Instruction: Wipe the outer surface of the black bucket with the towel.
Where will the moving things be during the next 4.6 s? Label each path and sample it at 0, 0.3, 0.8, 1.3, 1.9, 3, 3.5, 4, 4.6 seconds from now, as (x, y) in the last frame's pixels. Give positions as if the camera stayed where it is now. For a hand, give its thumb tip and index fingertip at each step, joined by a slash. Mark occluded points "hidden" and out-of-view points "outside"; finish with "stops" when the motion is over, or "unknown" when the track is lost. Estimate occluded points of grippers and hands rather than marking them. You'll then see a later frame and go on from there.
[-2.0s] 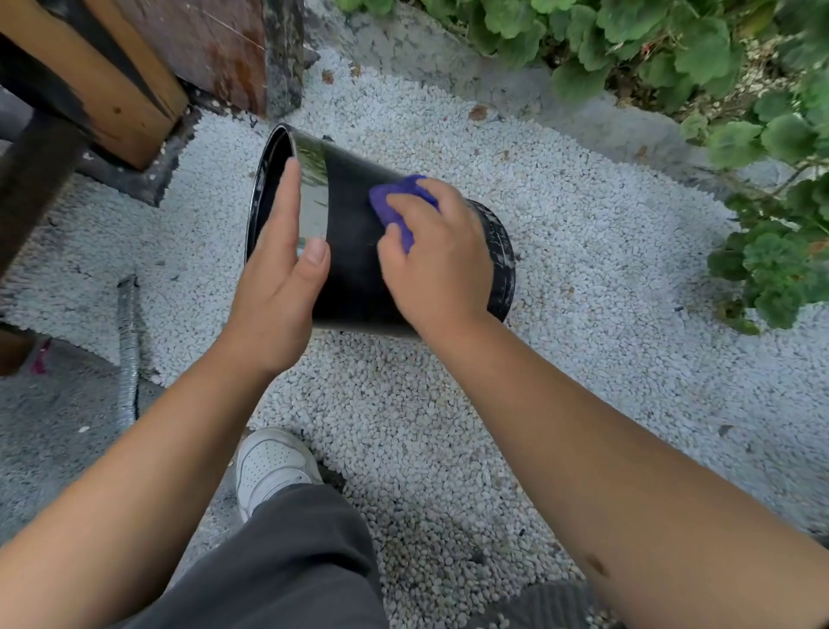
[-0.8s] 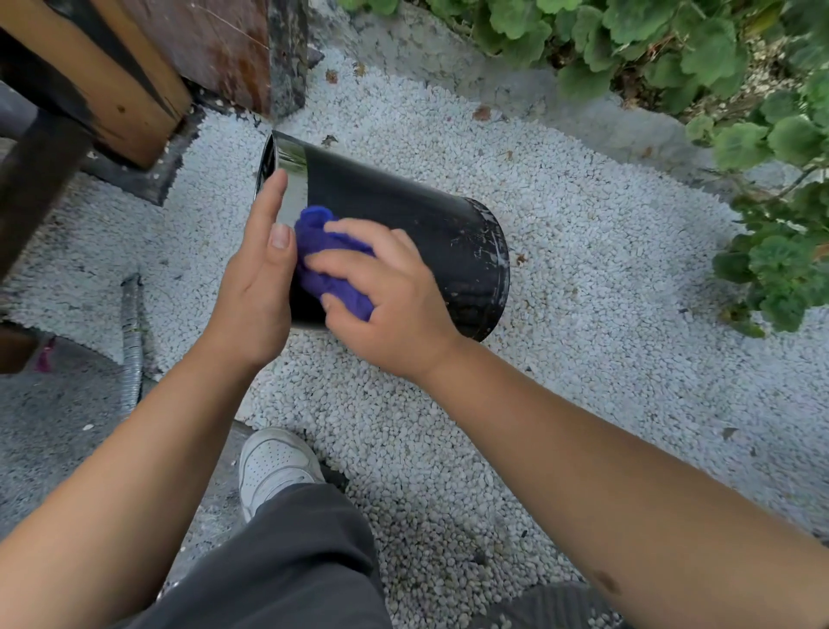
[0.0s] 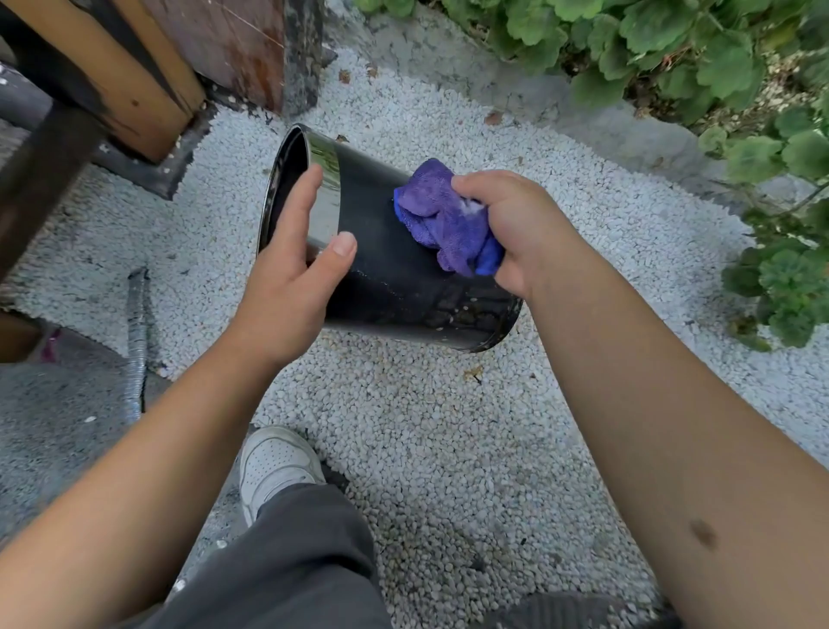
purple towel: (447, 218) (434, 199) (403, 190) (410, 203) (409, 224) (378, 221) (488, 230) (402, 176) (441, 195)
left hand: (348, 236)/(320, 169) (355, 243)/(324, 166) (363, 208)/(372, 188) (352, 219)/(350, 192) (402, 263)/(385, 175) (320, 221)/(304, 183) (319, 282)/(314, 215) (341, 279)/(314, 172) (341, 254)/(319, 173)
right hand: (455, 189)/(452, 190) (413, 221)/(426, 191) (433, 140)/(408, 151) (446, 187)/(428, 153) (416, 170)/(388, 143) (350, 237)/(375, 176) (483, 227)/(505, 197) (395, 195)/(407, 131) (436, 220)/(441, 162)

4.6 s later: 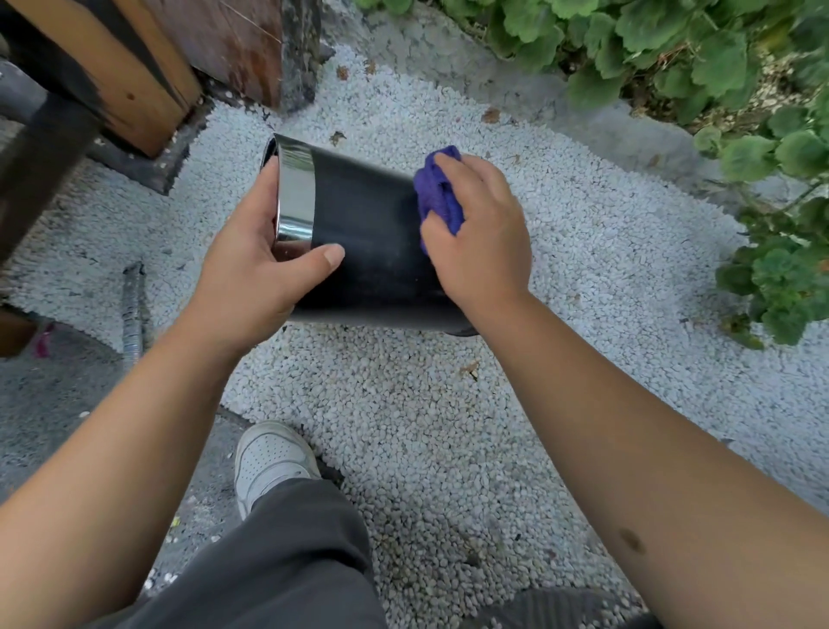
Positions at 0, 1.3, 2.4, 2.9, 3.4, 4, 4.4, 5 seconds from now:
black bucket with metal rim: (376, 239) (377, 223) (402, 206) (409, 188) (376, 216) (407, 200) (404, 192) (392, 225)
purple towel: (438, 189) (468, 194) (521, 221) (541, 197) (505, 204) (522, 232) (508, 248) (508, 231)
left hand: (337, 247)/(316, 166) (329, 251)/(282, 141) (347, 237)/(336, 136) (358, 209)/(340, 212) (314, 178)/(328, 148) (350, 301)/(325, 199) (339, 285)/(345, 184) (355, 284)/(336, 164)
right hand: (432, 215)/(437, 157) (466, 219)/(469, 160) (513, 237)/(527, 189) (546, 205)/(549, 165) (496, 215)/(510, 173) (513, 240)/(537, 199) (499, 262)/(523, 216) (503, 244)/(507, 196)

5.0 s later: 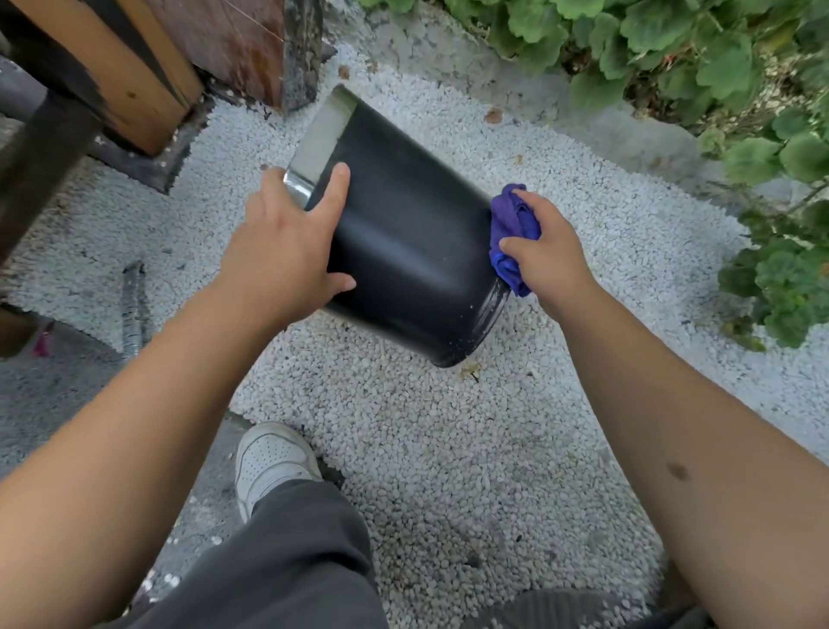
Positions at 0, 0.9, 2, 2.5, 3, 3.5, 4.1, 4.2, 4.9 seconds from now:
black bucket with metal rim: (395, 227) (379, 234) (366, 222) (388, 221) (383, 195) (402, 191) (379, 178) (387, 183) (358, 214)
purple towel: (512, 233) (477, 278) (498, 235) (509, 235) (488, 233) (454, 268) (477, 216) (497, 212) (471, 216)
left hand: (358, 285)/(339, 165) (302, 317)/(291, 190) (311, 166)/(283, 72) (367, 275)/(337, 130) (379, 221)/(350, 76) (412, 206)/(391, 68) (326, 201)/(273, 94) (334, 188)/(287, 71) (326, 271)/(280, 146)
right hand: (507, 246)/(510, 198) (462, 311)/(477, 257) (488, 247)/(483, 212) (504, 251)/(502, 211) (475, 266)/(488, 208) (447, 316)/(429, 272) (471, 265)/(460, 203) (486, 256)/(484, 193) (473, 254)/(468, 191)

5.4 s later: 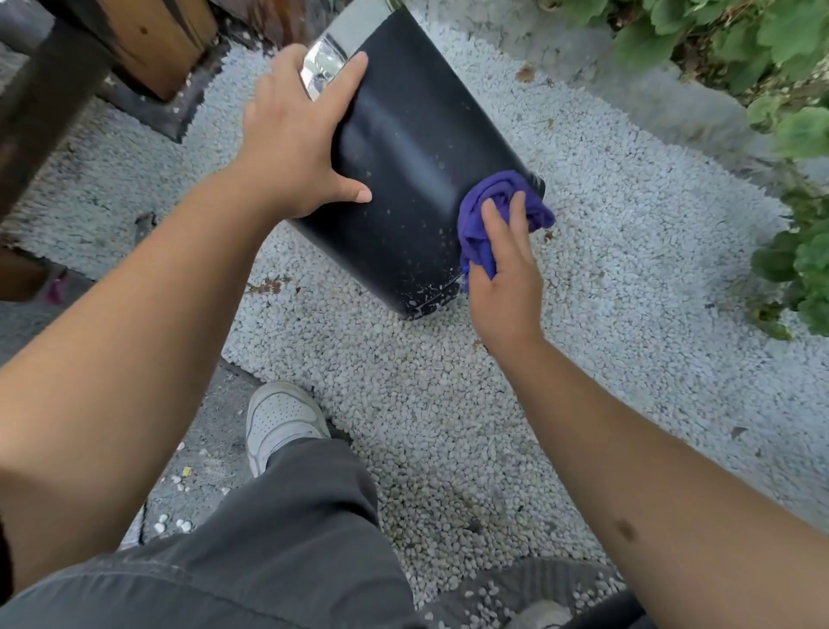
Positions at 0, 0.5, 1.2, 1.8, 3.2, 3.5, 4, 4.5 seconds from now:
black bucket with metal rim: (404, 162) (400, 166) (381, 189) (404, 201) (394, 182) (390, 171) (400, 164) (406, 160)
purple towel: (496, 220) (471, 251) (502, 219) (522, 226) (526, 206) (521, 201) (520, 202) (483, 234)
left hand: (373, 199)/(353, 57) (373, 152)/(351, 54) (325, 201)/(321, 54) (331, 238)/(381, 153) (358, 212)/(295, 106) (371, 172)/(350, 37) (394, 172)/(375, 20) (408, 165)/(397, 14)
right hand: (478, 267)/(481, 202) (454, 304)/(451, 243) (497, 253)/(499, 198) (522, 243)/(523, 196) (509, 236)/(529, 187) (512, 209)/(517, 168) (494, 239)/(517, 187) (447, 293)/(463, 227)

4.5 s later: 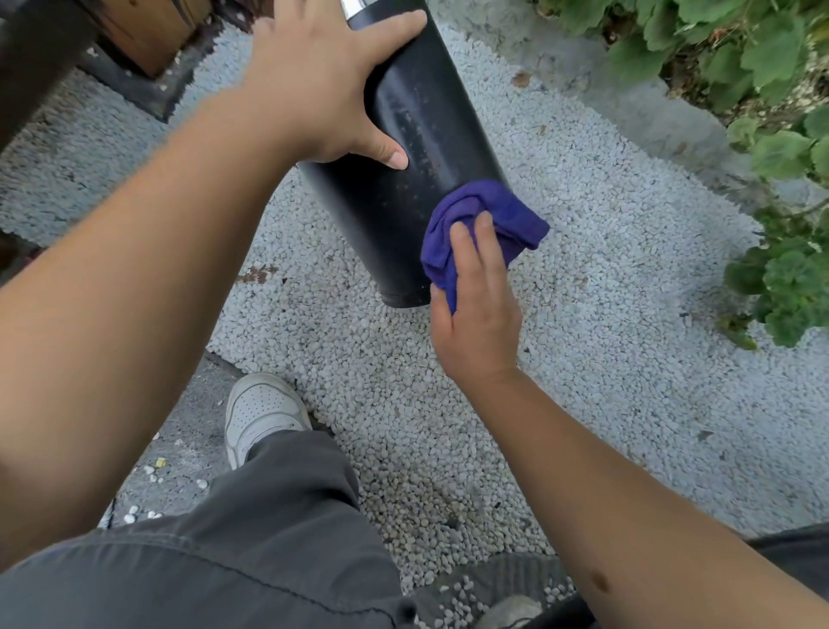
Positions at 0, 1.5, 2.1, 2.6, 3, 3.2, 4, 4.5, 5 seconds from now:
black bucket with metal rim: (404, 156) (398, 166) (402, 161) (398, 163) (409, 165) (415, 165) (411, 160) (420, 163) (416, 166)
purple towel: (477, 233) (515, 193) (459, 264) (460, 255) (464, 261) (470, 259) (523, 223) (396, 344) (506, 262)
left hand: (406, 161)/(402, 9) (370, 223)/(338, 70) (379, 214)/(353, 68) (375, 212)/(348, 65) (387, 219)/(369, 72) (393, 221)/(377, 75) (367, 218)/(351, 78) (375, 214)/(361, 81) (331, 233)/(316, 127)
right hand: (438, 291)/(457, 226) (484, 229)/(510, 181) (419, 315)/(441, 257) (456, 297)/(470, 226) (477, 316)/(435, 234) (472, 312)/(448, 238) (503, 226)/(552, 190) (417, 363)/(397, 324) (497, 258)/(518, 249)

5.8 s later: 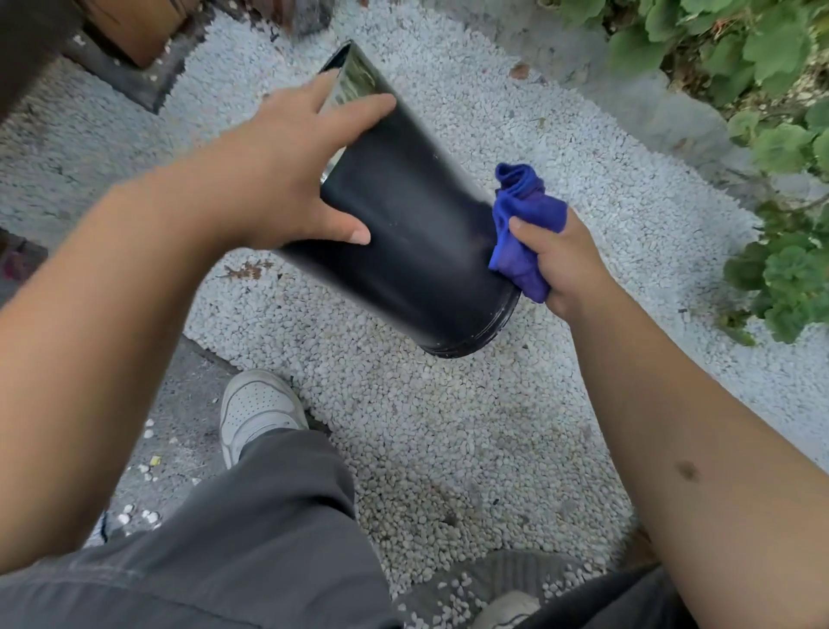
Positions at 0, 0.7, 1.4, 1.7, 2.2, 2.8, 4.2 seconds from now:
black bucket with metal rim: (402, 214) (402, 219) (376, 181) (383, 186) (394, 183) (410, 161) (420, 144)
purple towel: (523, 230) (445, 172) (481, 241) (510, 250) (448, 304) (516, 221) (480, 305)
left hand: (367, 235)/(384, 94) (356, 269)/(392, 97) (350, 189)/(343, 51) (365, 195)/(359, 62) (380, 181)/(363, 60) (349, 241)/(334, 112) (385, 164)/(398, 41)
right hand: (509, 227)/(520, 210) (433, 198)/(442, 126) (500, 266)/(502, 182) (496, 272)/(503, 224) (452, 355)/(425, 306) (488, 260)/(507, 205) (469, 313)/(442, 273)

